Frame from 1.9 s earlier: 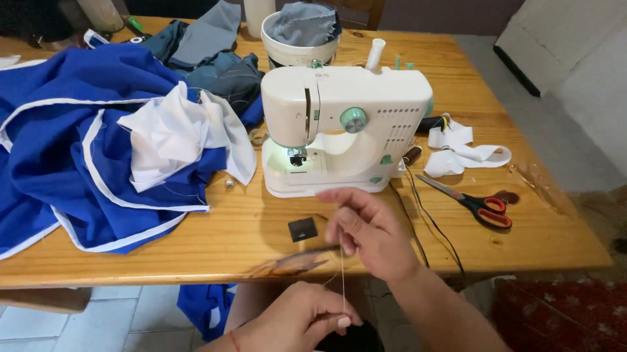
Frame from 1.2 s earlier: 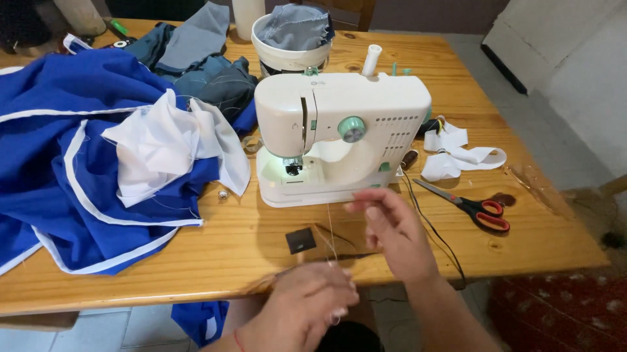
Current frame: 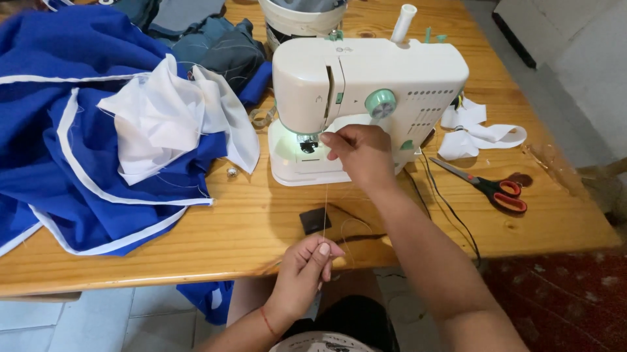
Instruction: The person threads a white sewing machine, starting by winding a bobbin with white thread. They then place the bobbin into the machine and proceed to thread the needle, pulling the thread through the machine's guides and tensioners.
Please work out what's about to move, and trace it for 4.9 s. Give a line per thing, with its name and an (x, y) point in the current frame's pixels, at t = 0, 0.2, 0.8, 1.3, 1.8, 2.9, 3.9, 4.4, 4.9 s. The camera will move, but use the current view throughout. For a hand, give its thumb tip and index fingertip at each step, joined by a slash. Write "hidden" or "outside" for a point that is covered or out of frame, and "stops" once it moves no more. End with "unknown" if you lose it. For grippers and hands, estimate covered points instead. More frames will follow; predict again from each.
white sewing thread: (325, 203) (320, 205) (285, 191) (293, 230) (273, 185) (294, 212) (297, 206) (292, 198) (320, 205)
left hand: (326, 244)/(341, 255) (320, 243)/(334, 254) (235, 237)/(261, 237) (284, 271)/(307, 259) (276, 149)/(299, 154) (301, 72)/(306, 85) (321, 44)/(308, 83) (346, 31)/(331, 61) (354, 84)/(325, 98)
right hand: (324, 133)/(330, 156) (321, 133)/(330, 148) (314, 144)/(316, 160) (276, 166)/(268, 168) (252, 224)/(244, 219) (478, 94)/(490, 58) (473, 66)/(447, 77) (487, 71)/(487, 48) (327, 150)/(324, 92)

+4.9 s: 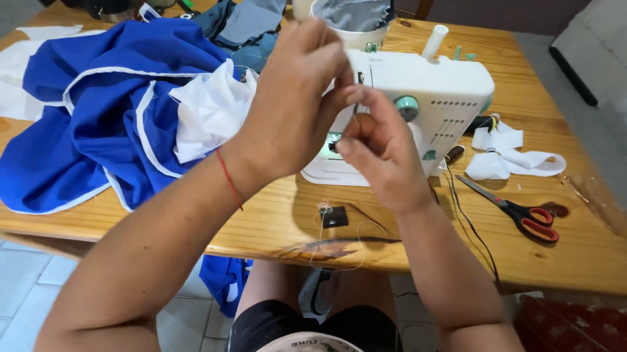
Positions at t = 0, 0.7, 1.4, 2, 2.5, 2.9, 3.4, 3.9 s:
white sewing thread: (326, 181) (345, 198) (349, 211) (339, 208) (382, 217) (395, 203) (364, 196) (354, 189)
left hand: (364, 80)/(339, 91) (334, 117)/(320, 132) (349, 134)/(333, 142) (327, 143)/(333, 154) (347, 147)/(335, 154) (337, 160)/(341, 185) (348, 152)/(349, 173) (342, 173)/(350, 191)
right hand: (341, 140)/(345, 92) (351, 147)/(337, 149) (340, 168)/(346, 124) (362, 162)/(387, 138) (416, 214)/(402, 226) (450, 193)/(436, 211) (396, 184)/(389, 193) unknown

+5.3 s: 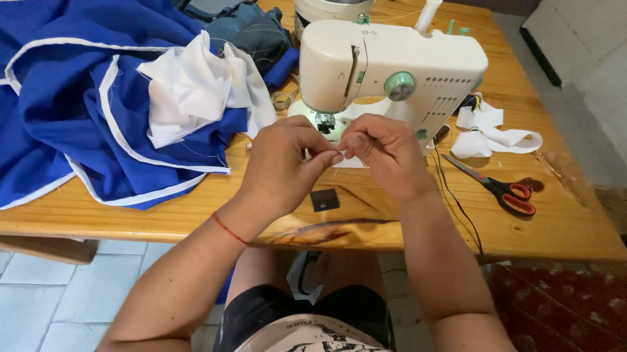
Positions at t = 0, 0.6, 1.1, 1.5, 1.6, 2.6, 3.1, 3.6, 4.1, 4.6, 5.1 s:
white sewing thread: (340, 151) (322, 185) (313, 183) (320, 194) (323, 188) (338, 122) (361, 48) (358, 47) (355, 46) (323, 67) (328, 173)
left hand: (334, 153)/(334, 150) (314, 210)/(308, 217) (301, 194)/(290, 199) (314, 194)/(308, 189) (321, 189)/(316, 186) (331, 116)/(329, 136) (341, 57)/(349, 36) (348, 55)/(351, 36) (354, 50)/(348, 49) (221, 61)/(224, 74) (326, 208)/(331, 202)
right hand: (348, 129)/(340, 146) (425, 150)/(422, 143) (383, 268)/(374, 236) unknown

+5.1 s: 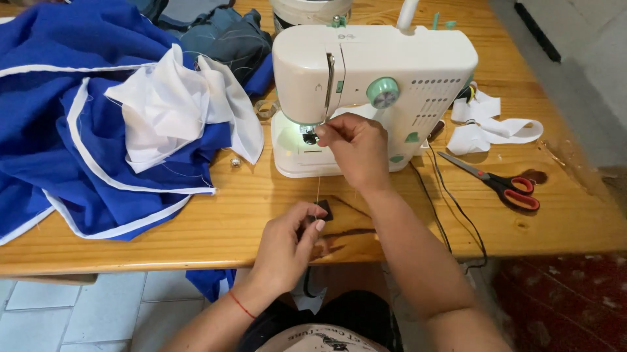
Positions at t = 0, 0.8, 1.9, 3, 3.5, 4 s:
white sewing thread: (318, 186) (302, 182) (293, 231) (276, 188) stops
left hand: (319, 222)/(324, 214) (303, 206)/(304, 199) (293, 202)/(300, 187) (245, 204)/(259, 206) stops
right hand: (319, 128)/(320, 132) (319, 125)/(325, 128) (287, 259)/(281, 259) unknown

